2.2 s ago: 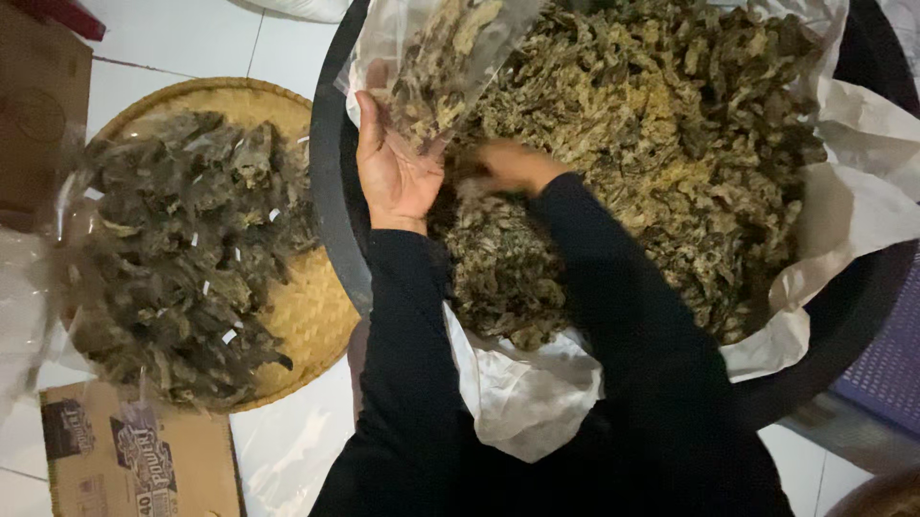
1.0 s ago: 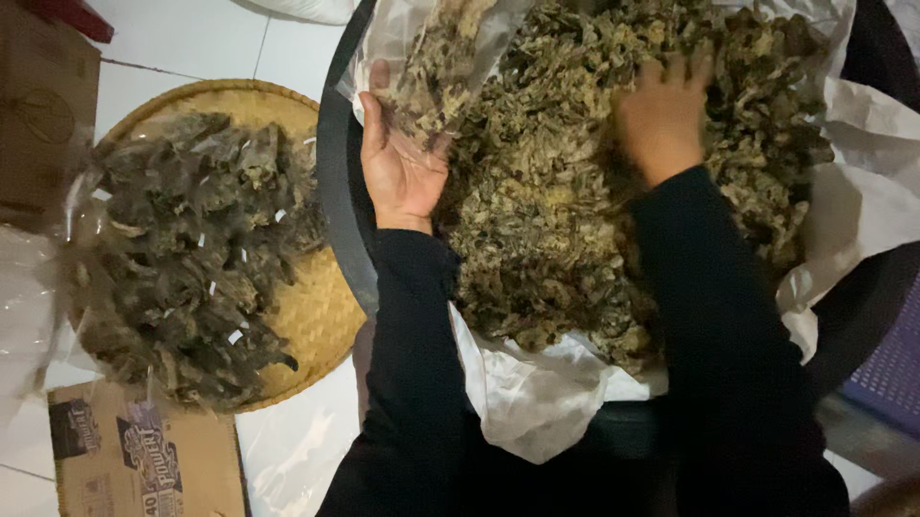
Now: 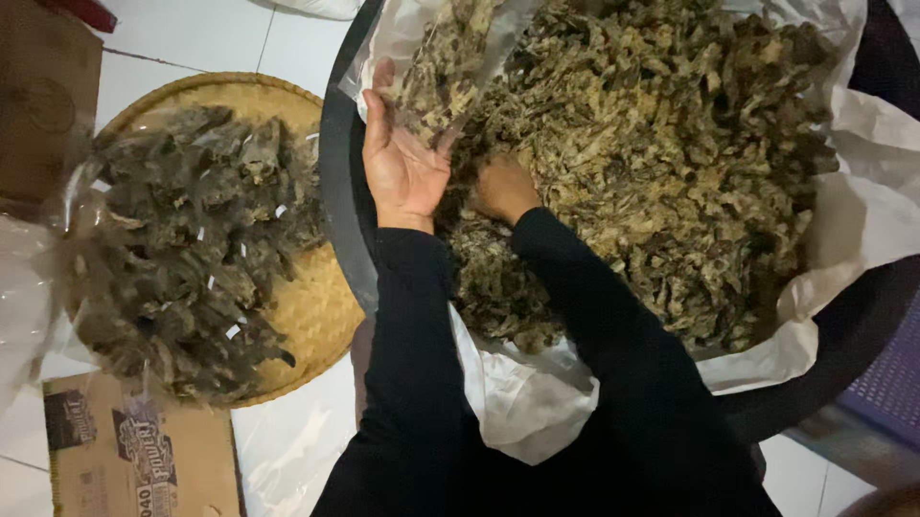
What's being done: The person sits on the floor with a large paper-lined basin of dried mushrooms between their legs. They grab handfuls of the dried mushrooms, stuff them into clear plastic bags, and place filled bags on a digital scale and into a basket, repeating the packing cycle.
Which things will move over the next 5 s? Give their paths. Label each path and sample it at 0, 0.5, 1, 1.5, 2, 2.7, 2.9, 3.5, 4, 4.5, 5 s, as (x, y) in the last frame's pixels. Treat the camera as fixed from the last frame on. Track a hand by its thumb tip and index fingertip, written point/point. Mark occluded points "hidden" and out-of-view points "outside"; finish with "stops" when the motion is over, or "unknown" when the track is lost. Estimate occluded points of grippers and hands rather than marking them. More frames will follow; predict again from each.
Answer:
clear plastic bag of dried mushrooms: (446, 72) (442, 63) (449, 64) (495, 60) (504, 70) (573, 81) (581, 100) (601, 112) (598, 111) (590, 127) (611, 113)
dried mushroom piece: hidden hidden hidden (604, 220) (613, 229) (756, 75) (704, 125) hidden hidden hidden hidden
left hand: (368, 103)/(386, 64) (365, 97)/(386, 57) (371, 94)/(390, 56) (401, 80)/(425, 47) (408, 80)/(439, 44) (460, 82)/(501, 60) (475, 85)/(507, 71) (507, 94)/(544, 78) (527, 136)/(548, 81) (530, 111)/(541, 90) (521, 106)/(535, 82)
right hand: (472, 203)/(485, 170) (474, 185)/(474, 153) (516, 227)/(505, 203) (604, 232)/(589, 215) (612, 227)/(605, 219) (771, 94)/(792, 60) (694, 138)/(694, 101) (672, 101)/(676, 60) (681, 125)/(679, 63) (662, 150)/(660, 128) (760, 104)/(768, 105)

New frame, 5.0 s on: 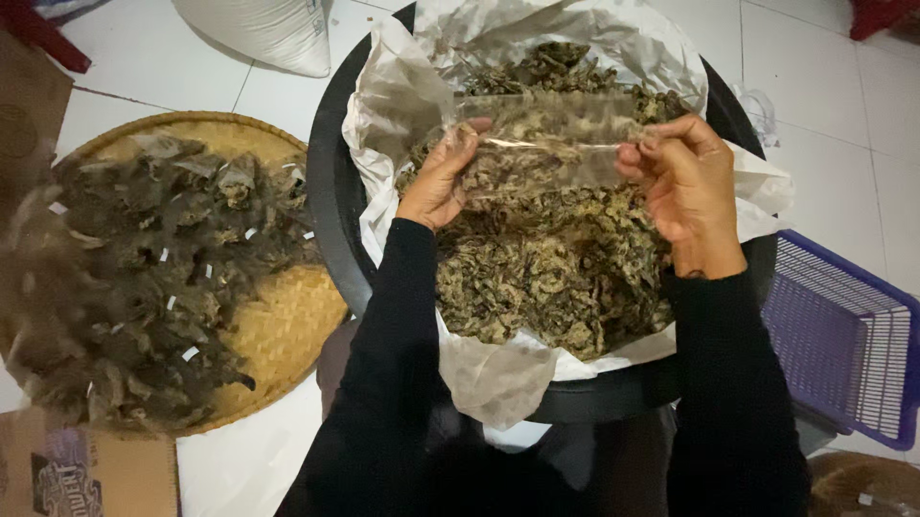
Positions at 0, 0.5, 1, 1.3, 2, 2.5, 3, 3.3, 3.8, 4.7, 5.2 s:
clear plastic bag of dried mushrooms: (546, 146) (538, 148) (507, 131) (493, 124) (503, 129) (526, 139) (534, 169) (530, 150) (521, 154) (471, 120) (502, 126)
dried mushroom piece: hidden hidden hidden hidden (573, 175) (611, 138) hidden hidden hidden hidden hidden
dried mushroom piece: hidden hidden hidden hidden hidden hidden hidden hidden hidden (505, 265) (669, 124)
left hand: (475, 143)/(485, 126) (471, 141)/(486, 124) (431, 132)/(436, 117) (410, 128)/(419, 111) (418, 132)/(424, 113) (447, 132)/(454, 112) (466, 144)/(480, 131) (465, 143)/(477, 127) (443, 126)/(470, 127) (397, 118)/(427, 112) (416, 117)/(448, 109)
right hand: (649, 136)/(654, 136) (589, 135)/(581, 119) (625, 116)/(623, 109) (472, 254)/(466, 233) (592, 180)/(597, 172) (639, 148)/(650, 138) (633, 166)/(641, 149) (588, 141)/(594, 125) (582, 139)/(568, 120) (511, 257)/(510, 250) (696, 143)/(711, 140)

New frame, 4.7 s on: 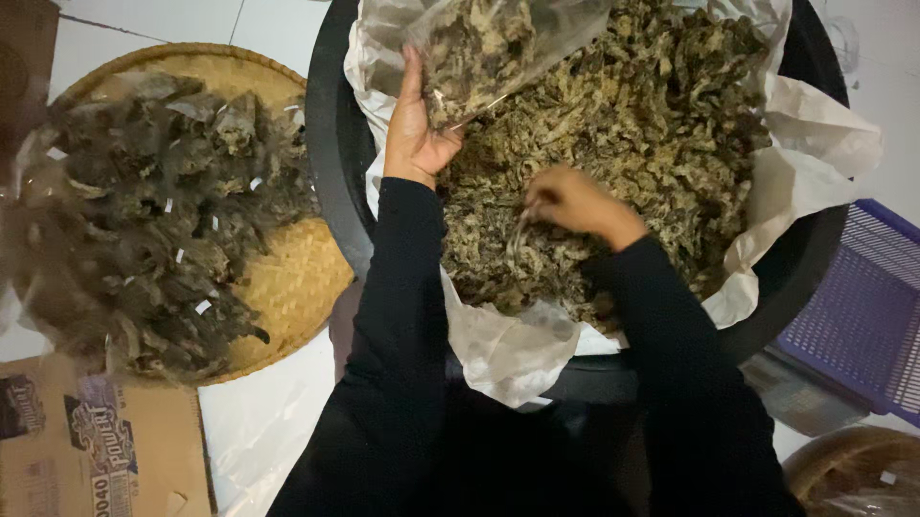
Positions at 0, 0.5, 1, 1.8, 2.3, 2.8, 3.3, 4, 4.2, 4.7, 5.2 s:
clear plastic bag of dried mushrooms: (496, 55) (531, 62) (567, 91) (574, 75) (570, 70) (581, 90) (588, 74) (584, 95) (580, 98) (580, 113) (577, 126)
dried mushroom piece: (526, 221) (739, 62) (657, 63) hidden hidden hidden hidden hidden hidden hidden hidden
dried mushroom piece: hidden hidden hidden (699, 50) (786, 9) hidden hidden hidden hidden hidden hidden
left hand: (410, 52)/(445, 45) (432, 51)/(470, 40) (473, 60)/(486, 51) (473, 60)/(505, 53) (476, 59)/(512, 48) (497, 74)/(516, 60) (492, 74)/(512, 74) (519, 86)/(516, 71) (526, 93)/(518, 60) (529, 98)/(523, 71) (508, 85)/(521, 79)
right hand: (533, 213)/(533, 205) (770, 87)/(790, 83) (665, 82)/(690, 60) (737, 67)/(752, 45) (805, 49)/(823, 29) (654, 60)/(652, 42) (699, 62)/(689, 20) (664, 74)/(684, 57) (664, 82)/(675, 63) (651, 96)/(657, 77) (650, 109)/(649, 78)

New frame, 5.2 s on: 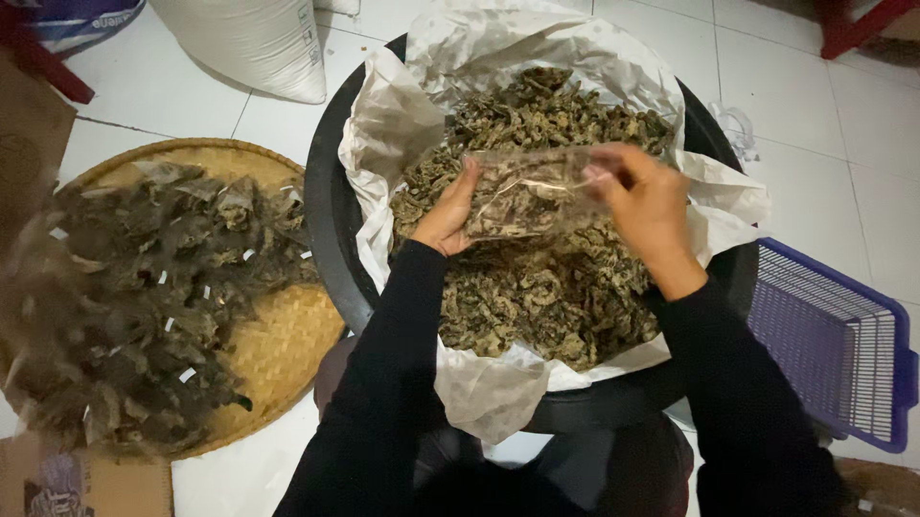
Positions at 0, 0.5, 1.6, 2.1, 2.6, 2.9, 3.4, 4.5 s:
clear plastic bag of dried mushrooms: (535, 194) (539, 190) (515, 160) (532, 197) (548, 217) (550, 244) (835, 357) (785, 387)
left hand: (475, 164)/(485, 160) (469, 161)/(509, 163) (444, 150)/(464, 139) (481, 163)/(487, 147) (490, 171)/(525, 186) (502, 194)/(511, 198) (457, 187)/(451, 174) (453, 213)/(447, 202)
right hand: (590, 177)/(585, 155) (626, 165)/(652, 138) (629, 183)/(651, 161) (588, 209)/(589, 198) (597, 216)/(641, 216) (606, 220)/(626, 215) outside (837, 416)/(872, 408)

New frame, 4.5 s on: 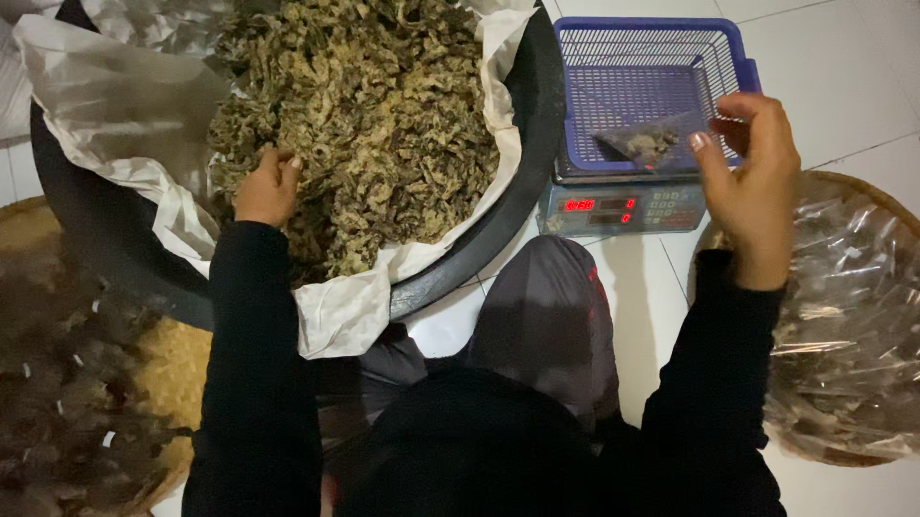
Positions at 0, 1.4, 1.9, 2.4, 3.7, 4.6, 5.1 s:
dried mushroom piece: hidden (678, 150) (507, 147) hidden hidden hidden hidden
left hand: (296, 162)/(287, 155) (308, 174)/(300, 169) (309, 175)/(301, 170) (312, 175)/(303, 169) (313, 182)/(301, 174) stops
right hand: (702, 142)/(725, 115) (691, 168)/(703, 169) (605, 162)/(625, 120) (713, 153)/(719, 144) (685, 156)/(681, 156) (671, 155)/(677, 142) (669, 154)/(678, 147)

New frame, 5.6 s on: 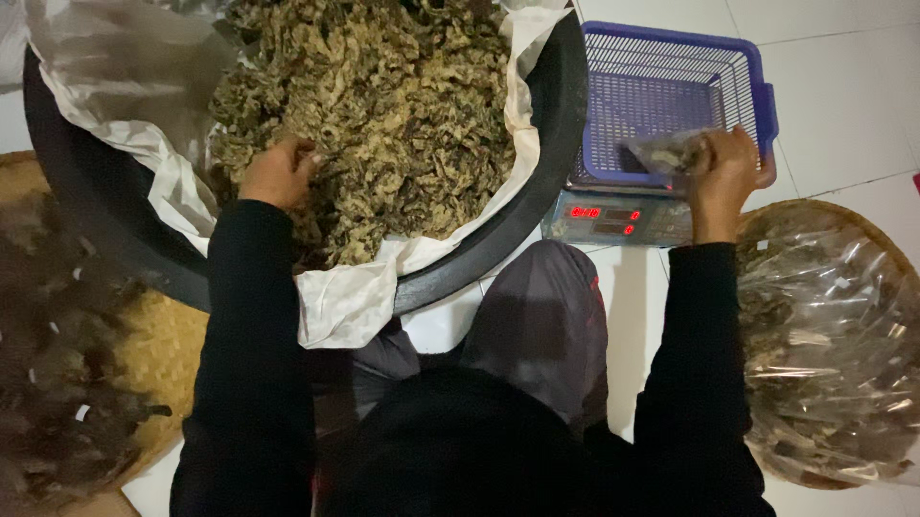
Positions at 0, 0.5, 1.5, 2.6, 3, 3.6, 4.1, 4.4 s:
clear plastic bag of dried mushrooms: (670, 154) (560, 37) (334, 123) (322, 125) (334, 134) (347, 134) (344, 132) (408, 98)
left hand: (316, 156)/(307, 146) (417, 136)/(460, 132) (313, 121)/(348, 109) (341, 124)/(364, 121) (345, 131)/(366, 122) (337, 141)/(363, 131) (337, 127)/(372, 114) (337, 135)/(374, 138)
right hand: (706, 149)/(704, 140) (661, 68)/(667, 27) (402, 141)/(391, 123) (399, 158)/(409, 147) (401, 154)/(401, 139) (419, 101)/(415, 95) (407, 105)/(409, 89) (530, 47)/(536, 46)

